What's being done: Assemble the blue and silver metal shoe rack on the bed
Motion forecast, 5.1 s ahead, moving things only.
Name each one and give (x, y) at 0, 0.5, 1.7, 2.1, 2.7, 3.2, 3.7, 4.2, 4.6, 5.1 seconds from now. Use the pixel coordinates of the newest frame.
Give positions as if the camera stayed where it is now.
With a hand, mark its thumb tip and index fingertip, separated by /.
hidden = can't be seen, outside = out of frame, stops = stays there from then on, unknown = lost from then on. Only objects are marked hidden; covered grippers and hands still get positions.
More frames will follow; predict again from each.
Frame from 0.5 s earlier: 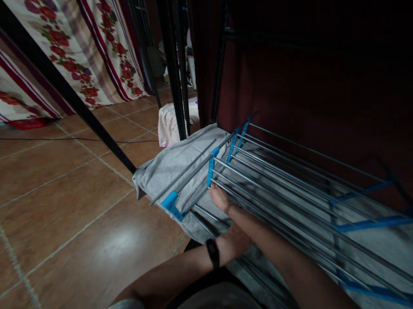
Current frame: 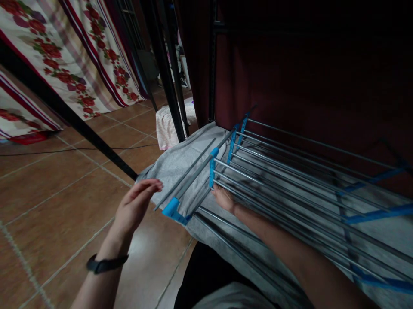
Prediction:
left hand: (156, 191)/(160, 187) (214, 187)/(217, 184) unknown
right hand: (212, 192)/(212, 187) (212, 193)/(212, 185) (213, 191)/(209, 188) (214, 191)/(211, 190) (216, 191)/(214, 187) (216, 192)/(214, 189) (216, 191)/(213, 189) (216, 191)/(213, 189) (219, 197)/(216, 190) (227, 189)/(221, 185)

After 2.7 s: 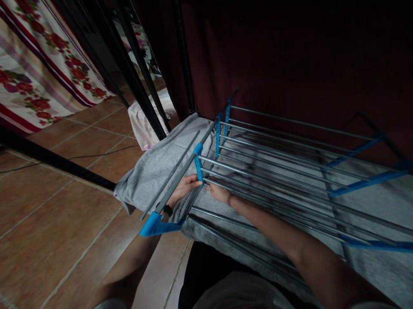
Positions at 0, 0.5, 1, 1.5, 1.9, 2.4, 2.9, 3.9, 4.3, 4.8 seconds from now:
right hand: (207, 187)/(203, 183) (207, 188)/(204, 185) (207, 188)/(204, 185) (206, 187)/(203, 185) (210, 194)/(206, 186) (217, 184)/(210, 181) (213, 185)/(210, 182) (212, 185)/(210, 184) (212, 186)/(209, 177) (290, 235)/(282, 224)

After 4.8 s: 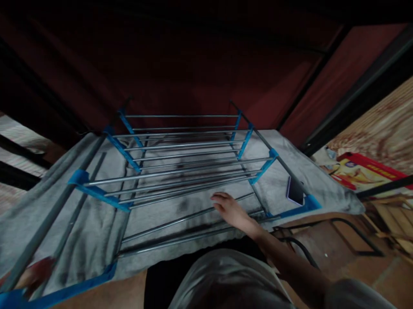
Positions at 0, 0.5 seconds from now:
right hand: (215, 205)/(208, 201) (241, 216)/(230, 208)

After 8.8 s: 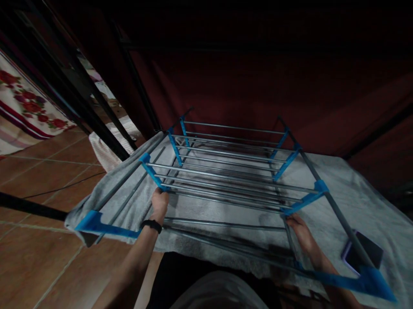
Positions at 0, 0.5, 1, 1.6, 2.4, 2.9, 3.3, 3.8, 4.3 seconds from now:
blue and silver metal shoe rack: (227, 176) hidden hidden (223, 169) (226, 167) (224, 175) stops
silver metal rod: (223, 224) (223, 224) (218, 226) (216, 222) (213, 230) (210, 230) (215, 217) (218, 225) (218, 225)
silver metal rod: (223, 240) (223, 240) (223, 240) (223, 240) (214, 238) (210, 237) (211, 234) (214, 236) (220, 245)
left hand: (166, 196)/(167, 191) (189, 215)/(192, 207) (216, 235)/(221, 229) (214, 224)/(222, 225) (214, 234)/(220, 226) (223, 233)/(229, 229) (221, 221)/(227, 220) (224, 237)/(229, 234) (185, 247)/(185, 245)

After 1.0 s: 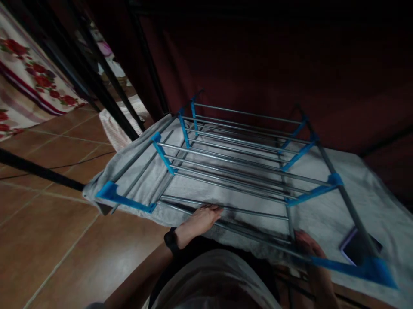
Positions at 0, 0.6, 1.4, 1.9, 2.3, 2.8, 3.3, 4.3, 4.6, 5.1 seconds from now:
silver metal rod: (223, 208) (220, 204) (218, 211) (215, 211) (219, 200) (224, 206) stops
silver metal rod: (221, 224) (221, 224) (218, 218) (214, 217) (214, 215) (218, 217) (222, 225) (217, 249) (216, 253) (219, 251)
left hand: (219, 216)/(224, 212) (217, 207)/(225, 208) (218, 215)/(223, 209) (227, 215)/(232, 212) (225, 205)/(230, 205) (227, 218)/(231, 216) (191, 224)/(190, 222) (161, 225)/(160, 223) (162, 221)/(161, 217) (167, 221)/(168, 220)

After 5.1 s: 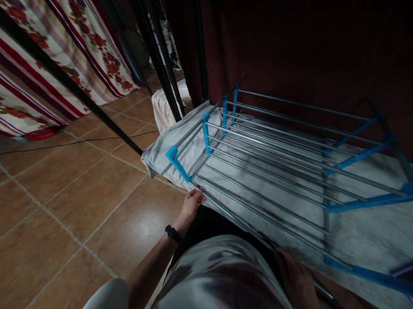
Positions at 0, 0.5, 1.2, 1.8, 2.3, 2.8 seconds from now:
silver metal rod: (247, 228) (247, 225) (247, 212) (239, 207) (239, 205) (240, 203)
left hand: (204, 191)/(203, 192) (204, 191)/(203, 190) (247, 225)/(254, 221) (296, 265)/(310, 257) unknown
right hand: (281, 265)/(276, 252) (279, 258)/(277, 248) (282, 236)/(277, 231) (279, 235)/(274, 223) unknown

